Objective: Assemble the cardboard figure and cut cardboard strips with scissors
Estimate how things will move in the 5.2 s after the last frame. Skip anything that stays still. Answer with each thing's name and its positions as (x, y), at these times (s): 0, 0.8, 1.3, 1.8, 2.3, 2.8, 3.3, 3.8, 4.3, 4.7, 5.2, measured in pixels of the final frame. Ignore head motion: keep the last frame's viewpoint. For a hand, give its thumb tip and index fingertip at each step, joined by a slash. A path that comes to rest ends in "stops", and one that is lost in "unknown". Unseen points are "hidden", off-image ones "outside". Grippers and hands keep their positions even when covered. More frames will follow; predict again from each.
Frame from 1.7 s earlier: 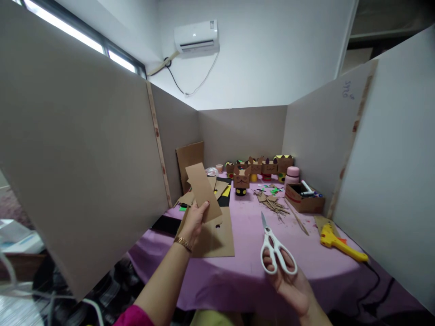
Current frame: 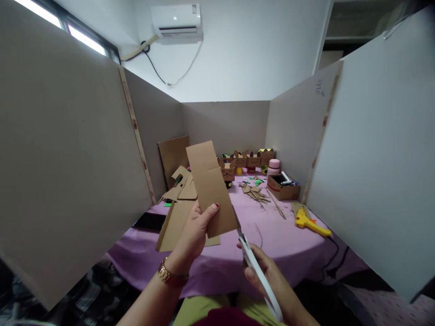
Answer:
rectangular cardboard strip: (211, 188) (212, 189) (209, 188) (208, 187) (211, 187) (213, 189) (214, 192) (214, 196) (218, 198) (220, 201) (224, 204)
left hand: (217, 205)/(215, 194) (217, 206)/(216, 196) (217, 206)/(213, 193) (217, 206)/(215, 195) (218, 206)/(214, 192) (220, 208)/(216, 193) (222, 210)/(217, 195) (222, 212)/(218, 197) (224, 214)/(219, 199) (226, 215)/(220, 200) (230, 219)/(224, 203)
right hand: (245, 270)/(237, 246) (244, 272)/(239, 245) (242, 277)/(241, 245) (242, 272)/(241, 244) (242, 270)/(242, 245) (242, 268)/(242, 245) (242, 265)/(242, 241) (243, 266)/(241, 246) (243, 267)/(241, 247) (244, 264)/(242, 249) (245, 261)/(243, 248)

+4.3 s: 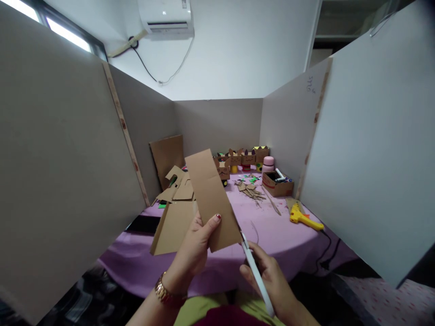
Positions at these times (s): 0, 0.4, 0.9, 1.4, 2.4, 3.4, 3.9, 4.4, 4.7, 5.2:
rectangular cardboard strip: (213, 199) (214, 202) (219, 205) (221, 209) (213, 205) (213, 212) (239, 218) (225, 201) (224, 192) (211, 177)
white-handled scissors: (251, 261) (252, 259) (253, 257) (254, 257) (255, 226) (277, 226) stops
left hand: (219, 215)/(214, 200) (221, 216)/(215, 201) (226, 220)/(219, 203) (228, 224)/(221, 207) (218, 222)/(216, 212) (213, 233)/(214, 225) (213, 235)/(219, 218) (223, 207)/(219, 208) (209, 191)/(206, 190) (200, 178)/(198, 176)
right hand: (239, 267)/(237, 247) (240, 265)/(238, 249) (242, 262)/(239, 248) (242, 261)/(240, 244) (253, 236)/(255, 225) (263, 247)/(265, 249) (253, 216)/(250, 213) (242, 202)/(242, 202) (242, 192)/(243, 193) (241, 196)/(242, 199)

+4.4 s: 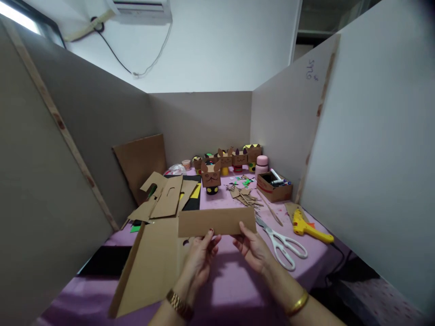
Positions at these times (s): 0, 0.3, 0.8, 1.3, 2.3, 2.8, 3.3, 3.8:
rectangular cardboard strip: (217, 222) (216, 208) (198, 187) (194, 182) stops
left hand: (215, 231)/(210, 232) (197, 207)/(192, 206) (184, 189)/(181, 187) (179, 185)/(176, 182) (182, 184)/(179, 181) stops
right hand: (240, 223)/(240, 221) (238, 207)/(239, 206) (237, 211)/(238, 213) (232, 218)/(232, 224) (231, 219)/(229, 227) (229, 221)/(228, 229) stops

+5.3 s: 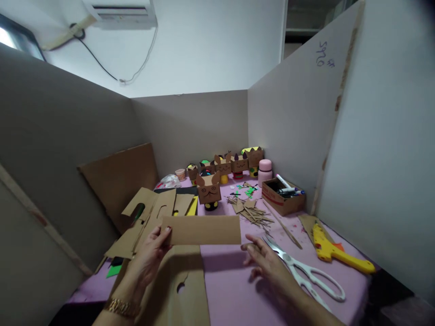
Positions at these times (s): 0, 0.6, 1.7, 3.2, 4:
rectangular cardboard strip: (201, 230) (221, 281) outside outside outside
left hand: (174, 230)/(172, 224) (224, 287)/(226, 283) outside outside outside
right hand: (247, 246)/(245, 240) outside/(248, 315) outside outside (306, 283)/(305, 274)

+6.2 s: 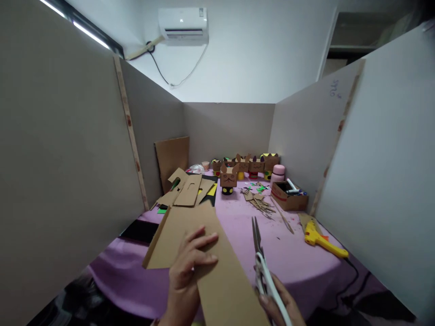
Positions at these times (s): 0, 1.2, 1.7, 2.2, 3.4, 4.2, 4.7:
rectangular cardboard strip: (223, 270) (220, 243) (207, 232) (216, 248) (222, 259) (228, 264) (228, 267)
white-handled scissors: hidden (259, 287) (249, 288) (250, 297) (260, 295) (264, 298) (266, 306)
left hand: (219, 261)/(215, 260) (221, 240)/(218, 227) (208, 231)/(207, 222) (215, 239)/(215, 228) (221, 248)/(215, 232) (226, 253)/(217, 234) (226, 255)/(217, 235)

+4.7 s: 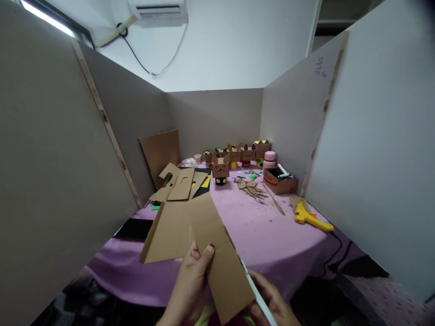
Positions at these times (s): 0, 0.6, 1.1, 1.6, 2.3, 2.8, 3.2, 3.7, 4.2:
rectangular cardboard strip: (219, 254) (222, 258) (223, 263) (224, 263) (224, 265) (223, 266) (223, 267) (225, 270) (225, 265)
white-handled scissors: (253, 285) (254, 282) (250, 280) (249, 280) (248, 279) (249, 281) (249, 284) (250, 284) (249, 276)
left hand: (216, 244)/(208, 226) (218, 245)/(214, 233) (217, 239)/(213, 231) (218, 239)/(213, 230) (218, 242)/(212, 232) (219, 242)/(215, 234) (221, 243)/(217, 235) (225, 246)/(221, 240) (222, 237)/(221, 234)
right hand: (254, 305)/(238, 270) (258, 312)/(238, 268) (260, 322)/(236, 269) (258, 323)/(234, 275) (257, 311)/(235, 266) (255, 317)/(236, 269) (254, 315)/(234, 267) (255, 311)/(236, 268) (253, 300)/(235, 259)

